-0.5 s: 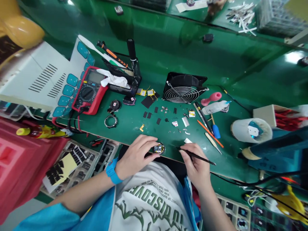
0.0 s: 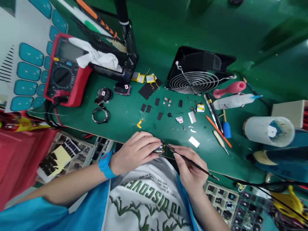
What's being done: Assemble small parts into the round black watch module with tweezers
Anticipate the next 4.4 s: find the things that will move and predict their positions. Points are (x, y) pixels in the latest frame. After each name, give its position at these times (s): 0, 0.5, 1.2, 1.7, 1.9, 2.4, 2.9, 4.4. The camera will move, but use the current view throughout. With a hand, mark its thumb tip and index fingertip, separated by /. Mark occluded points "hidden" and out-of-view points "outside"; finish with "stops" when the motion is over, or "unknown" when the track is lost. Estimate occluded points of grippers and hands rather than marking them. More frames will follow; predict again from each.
black tweezers: (191, 162) (185, 169) (187, 167) (188, 161) (189, 158) (189, 161) (190, 162) (190, 157)
right hand: (175, 156)/(174, 153) (170, 159)/(171, 153) (171, 155)/(169, 152) (172, 154)/(168, 154) (172, 153)/(169, 151) (173, 154)/(170, 153) (175, 156)/(172, 154) (173, 152)/(171, 151)

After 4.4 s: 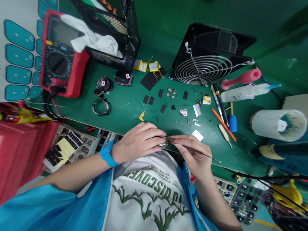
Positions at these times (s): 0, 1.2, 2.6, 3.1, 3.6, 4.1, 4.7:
left hand: (162, 149)/(165, 141) (163, 149)/(164, 141) (162, 149)/(154, 145) stops

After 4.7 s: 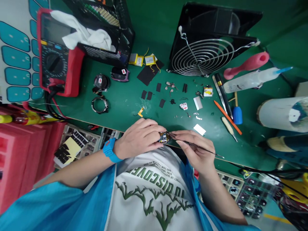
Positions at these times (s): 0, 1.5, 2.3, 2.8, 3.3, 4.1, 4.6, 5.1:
round black watch module: (164, 137) (163, 137) (162, 137) (163, 137) (174, 163) (168, 152) (160, 133) (163, 134)
black tweezers: (196, 146) (195, 147) (194, 146) (198, 146) (196, 184) (186, 158) (214, 156) (200, 157)
right hand: (178, 142)/(175, 140) (178, 142)/(174, 141) (177, 141)/(173, 139) (182, 142)/(178, 141) (174, 167)/(174, 165) (171, 153)/(171, 152) (197, 145)/(190, 141) (176, 147)/(176, 147)

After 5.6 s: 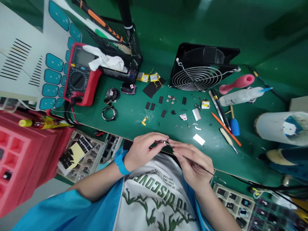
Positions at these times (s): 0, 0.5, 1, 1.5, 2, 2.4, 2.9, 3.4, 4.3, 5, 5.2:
black tweezers: (195, 163) (194, 163) (195, 165) (194, 164) (204, 157) (195, 145) (191, 145) (192, 144) (190, 144) (187, 147) (190, 146)
left hand: (165, 144)/(168, 141) (162, 144)/(167, 142) (162, 145)/(166, 141) (161, 144)/(166, 142) (163, 141)/(166, 139) (162, 151)/(162, 142) (162, 150)/(163, 142) stops
right hand: (175, 154)/(173, 152) (175, 155)/(173, 152) (174, 155)/(173, 152) (173, 153)/(172, 151) (184, 149)/(182, 149) (176, 141)/(173, 141) (172, 142)/(168, 140) (172, 141)/(169, 140) (174, 141)/(171, 141) (172, 142)/(168, 142) (175, 141)/(172, 141)

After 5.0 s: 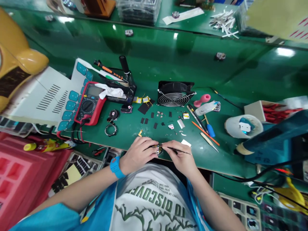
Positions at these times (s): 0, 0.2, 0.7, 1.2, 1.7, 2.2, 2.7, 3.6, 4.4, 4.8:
round black watch module: (158, 149) (158, 149) (165, 163) (161, 166) (157, 152) (158, 151) (157, 151) stops
black tweezers: (177, 150) (179, 149) (185, 171) (181, 181) (197, 160) (184, 163) (183, 165) (182, 165) (182, 167) (182, 168)
left hand: (158, 156)/(157, 151) (158, 155)/(158, 149) (162, 175)/(166, 169) (163, 169)/(163, 157) (160, 153)/(163, 151) (158, 152)/(161, 150) (159, 153)/(161, 150) (159, 153)/(161, 150) (157, 154)/(160, 150) (156, 154)/(160, 151)
right hand: (165, 148)/(162, 148) (167, 147)/(164, 147) (166, 168)/(169, 161) (166, 169)/(164, 162) (187, 155)/(178, 154) (170, 162)/(169, 158) (168, 162)/(167, 157) (168, 162)/(166, 157) stops

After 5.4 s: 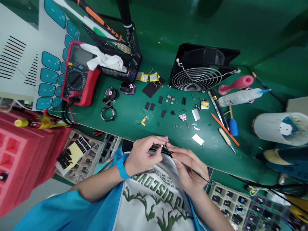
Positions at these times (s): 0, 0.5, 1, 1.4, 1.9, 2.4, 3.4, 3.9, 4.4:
round black watch module: (162, 146) (162, 146) (162, 146) (162, 146) (161, 146) (162, 146) (162, 145) (166, 158) (169, 169)
black tweezers: (193, 170) (192, 169) (193, 169) (193, 169) (193, 170) (194, 169) (195, 167) (216, 175) (200, 173)
left hand: (161, 148)/(165, 145) (160, 148)/(165, 145) (160, 148)/(165, 145) (160, 148)/(165, 145) (160, 147)/(165, 144) (160, 147)/(165, 145) (160, 146)/(165, 144) (163, 159)/(171, 154) (167, 174)/(170, 165)
right hand: (174, 160)/(172, 157) (173, 159)/(171, 156) (173, 159)/(171, 155) (172, 159)/(170, 156) (172, 158)/(170, 155) (173, 158)/(172, 155) (174, 156)/(171, 155) (196, 171)/(190, 162) (172, 173)/(174, 168)

